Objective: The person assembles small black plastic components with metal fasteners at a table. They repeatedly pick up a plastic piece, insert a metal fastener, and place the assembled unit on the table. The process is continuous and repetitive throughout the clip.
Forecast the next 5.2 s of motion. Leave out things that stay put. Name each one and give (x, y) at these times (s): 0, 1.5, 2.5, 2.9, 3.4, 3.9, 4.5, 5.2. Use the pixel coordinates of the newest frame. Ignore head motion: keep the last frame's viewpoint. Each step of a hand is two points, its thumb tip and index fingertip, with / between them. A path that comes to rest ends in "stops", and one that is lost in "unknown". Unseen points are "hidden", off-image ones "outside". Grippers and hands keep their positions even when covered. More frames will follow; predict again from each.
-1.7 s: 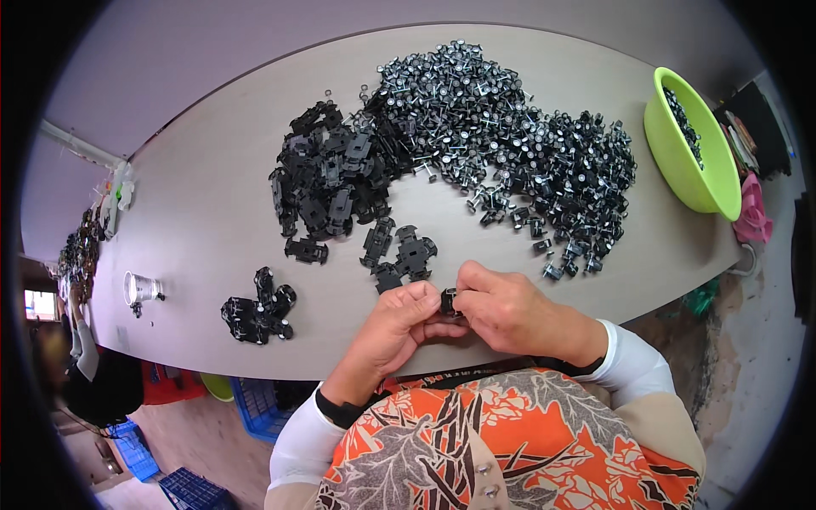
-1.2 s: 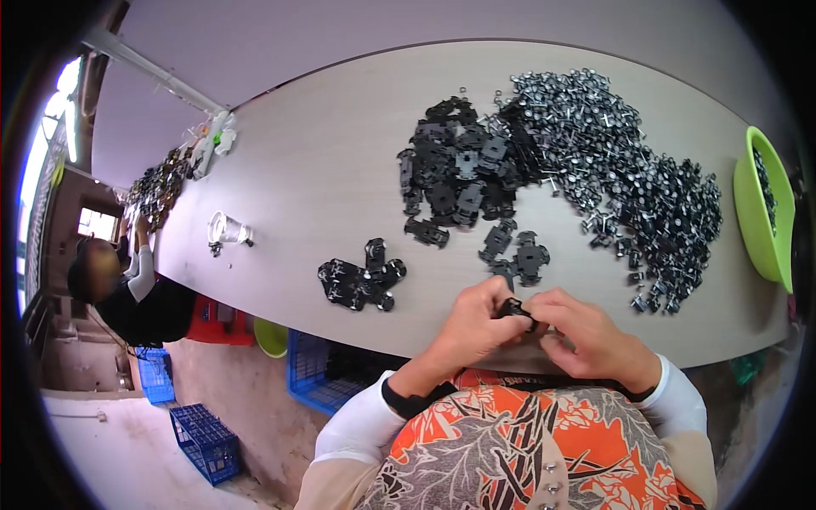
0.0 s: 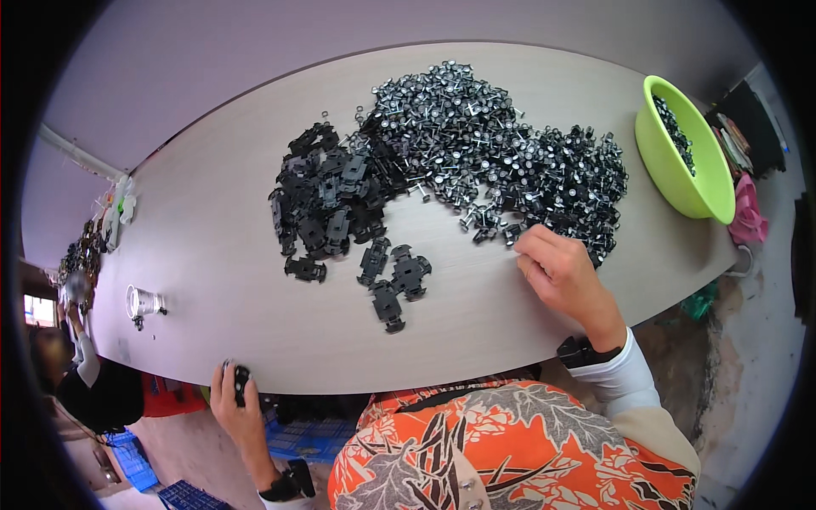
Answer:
black plastic chassis: (409, 273) (445, 293) (442, 271) (440, 272) (436, 258) stops
metal axle with wheels: hidden (461, 293) hidden hidden (447, 256) stops
left hand: (248, 386)/(230, 366) (433, 284)/(442, 275) (428, 242)/(448, 254) (437, 246)/(450, 259) (421, 241)/(433, 245) (425, 242)/(438, 245) (427, 242)/(439, 245) (422, 236)/(436, 243)
right hand: (523, 259)/(520, 254) (479, 293)/(460, 267) (464, 286)/(465, 279) (460, 292)/(461, 284) (523, 237)/(519, 226) (496, 272)/(499, 271) (489, 290)/(484, 291) (503, 277)/(500, 272)

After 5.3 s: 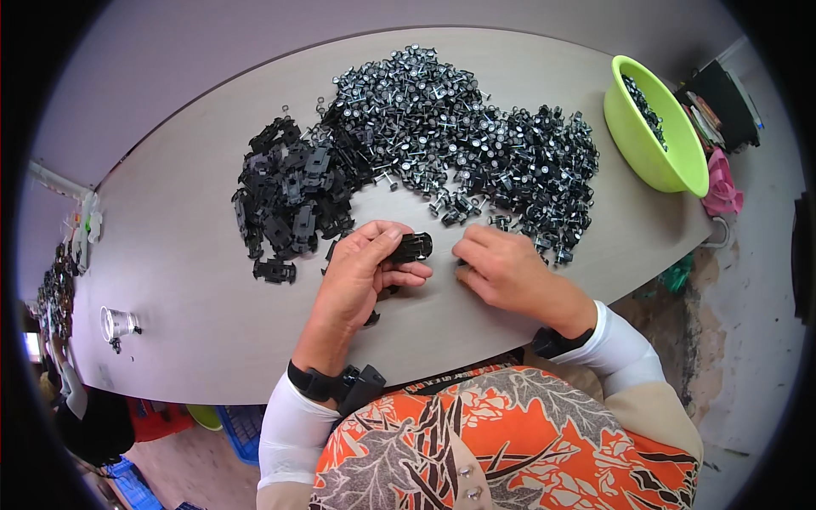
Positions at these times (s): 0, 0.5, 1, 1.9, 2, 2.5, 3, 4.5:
black plastic chassis: (411, 247) (419, 260) (421, 255) (288, 359) (270, 393) hidden hidden hidden
black plastic chassis: hidden hidden hidden (362, 302) (362, 302) (362, 296) (365, 267) (401, 258)
metal axle with wheels: (460, 265) (430, 252) (427, 254) (309, 358) (285, 392) hidden hidden hidden
left hand: (392, 226)/(408, 232) (404, 243)/(436, 241) (410, 239)/(417, 258) (294, 365)/(268, 367) (280, 402)/(258, 398) (359, 307)/(340, 289) (358, 265)/(369, 250) (406, 260)/(400, 243)
right hand: (470, 264)/(463, 256) (443, 260)/(436, 258) (444, 258)/(444, 258) (481, 226)/(469, 217) (467, 234)/(454, 227) (477, 211)/(464, 206) (440, 210)/(442, 202) (473, 256)/(458, 238)

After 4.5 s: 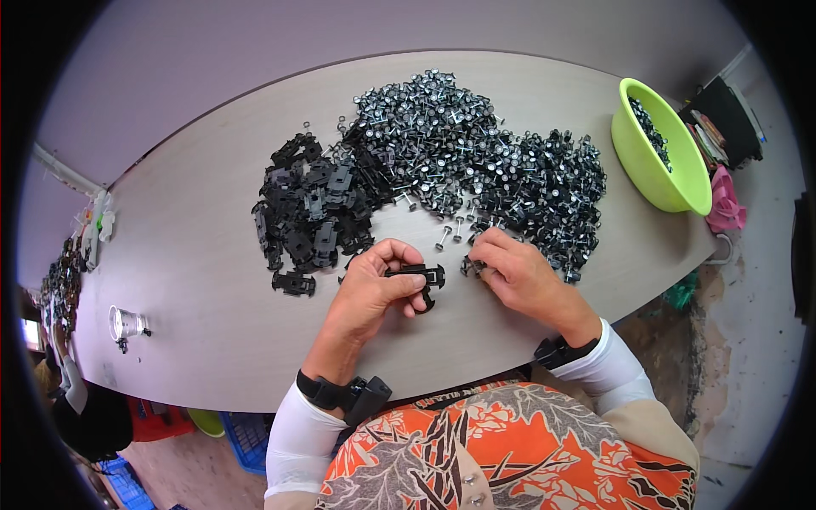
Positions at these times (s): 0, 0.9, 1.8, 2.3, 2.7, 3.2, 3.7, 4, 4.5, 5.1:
black plastic chassis: (418, 275) (420, 273) (425, 275) (429, 290) (437, 291) (438, 284) (434, 277) (432, 280) (434, 282) (434, 288)
metal axle with wheels: (472, 265) (469, 261) (455, 281) (446, 294) (449, 288) (451, 283) (447, 275) (444, 278) hidden hidden
metal axle with wheels: hidden hidden hidden hidden hidden hidden (465, 295) (465, 296) (442, 281) (438, 286)
left hand: (422, 277)/(417, 261) (424, 274)/(422, 264) (429, 275)/(429, 266) (426, 268)/(438, 275) (432, 273)/(440, 278) (432, 269)/(435, 271) (423, 263)/(431, 265) (421, 264)/(427, 266) (413, 257)/(446, 266) (425, 270)/(436, 284)
right hand: (486, 275)/(472, 258) (478, 267)/(468, 251) (456, 288)/(450, 255) (449, 300)/(443, 287) (448, 307)/(448, 290) (481, 236)/(467, 231) (508, 300)/(504, 300) (495, 289)/(484, 285) (463, 292)/(454, 287) (454, 303)/(450, 300)

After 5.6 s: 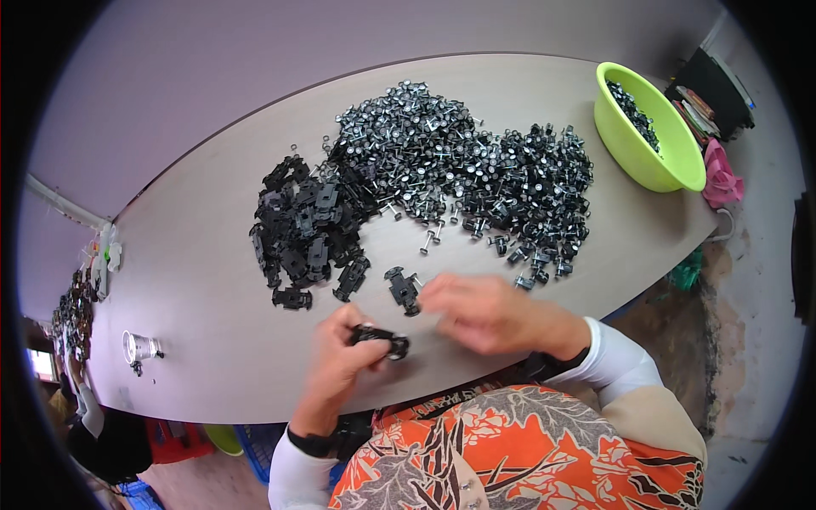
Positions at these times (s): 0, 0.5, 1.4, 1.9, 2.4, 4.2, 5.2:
black plastic chassis: (379, 340) (271, 387) stops
black plastic chassis: (403, 291) (403, 291) (394, 300) (407, 283) (411, 302) (401, 317) (300, 370)
black plastic chassis: (352, 278) (352, 278) (352, 278) (352, 278) (352, 278) (352, 278) (371, 273)
metal axle with wheels: (398, 347) (280, 394) hidden hidden hidden hidden hidden
metal axle with wheels: hidden hidden hidden hidden (449, 264) (449, 264) (450, 280)
left hand: (385, 342)/(365, 335) (265, 377)/(244, 360) (409, 307)/(385, 284) (415, 277)/(412, 278) (411, 278)/(418, 292) (415, 316)/(398, 319) (365, 286)/(361, 265)
right hand: (446, 314)/(433, 311) (448, 291)/(443, 278) (451, 304)/(450, 277) (444, 301)/(432, 274) (425, 315)/(417, 290) (428, 330)/(412, 325) (458, 284)/(451, 273)

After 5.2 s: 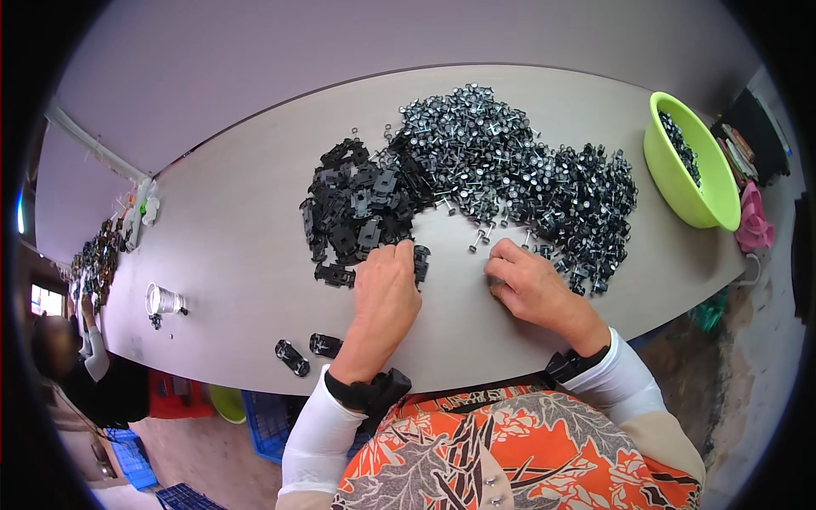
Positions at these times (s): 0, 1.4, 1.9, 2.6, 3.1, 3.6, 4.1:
black plastic chassis: (417, 263) (469, 297) (478, 300) (479, 288) (478, 292) (462, 306) (324, 340)
metal axle with wheels: (492, 280) (485, 298) (486, 302) hidden hidden hidden hidden
metal axle with wheels: hidden hidden hidden (506, 280) (481, 293) (406, 322) (341, 343)
left hand: (408, 274)/(408, 254) (471, 277)/(470, 289) (475, 280)/(474, 290) (465, 266)/(483, 278) (469, 276)/(479, 290) (472, 310)/(460, 309) (324, 345)/(307, 330)
right hand: (499, 286)/(494, 274) (481, 312)/(480, 293) (479, 314)/(486, 293) (522, 288)/(515, 279) (492, 307)/(494, 301) (473, 322)/(464, 306) (558, 286)/(563, 279)

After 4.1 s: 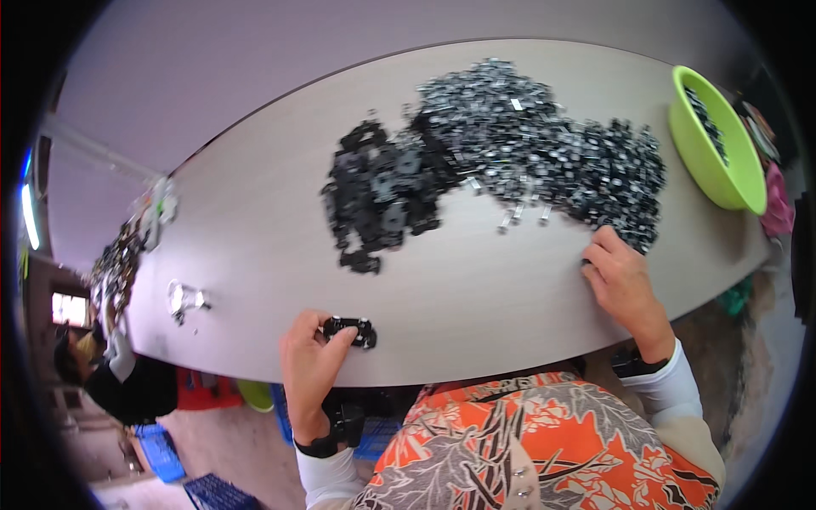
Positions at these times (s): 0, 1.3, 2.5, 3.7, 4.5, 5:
black plastic chassis: (348, 331) (309, 317) stops
black plastic chassis: (360, 261) (453, 261) (493, 288) (492, 281) (386, 319) hidden
left hand: (349, 335)/(331, 321) (460, 274)/(451, 261) (488, 286)/(489, 283) (481, 270)/(482, 284) (392, 320)/(372, 324) (388, 240)/(372, 230)
right hand: (587, 266)/(593, 259) (505, 247)/(500, 234) (505, 297)/(501, 275) (511, 287)/(510, 285) (520, 231)/(523, 229) (525, 240)/(520, 237)

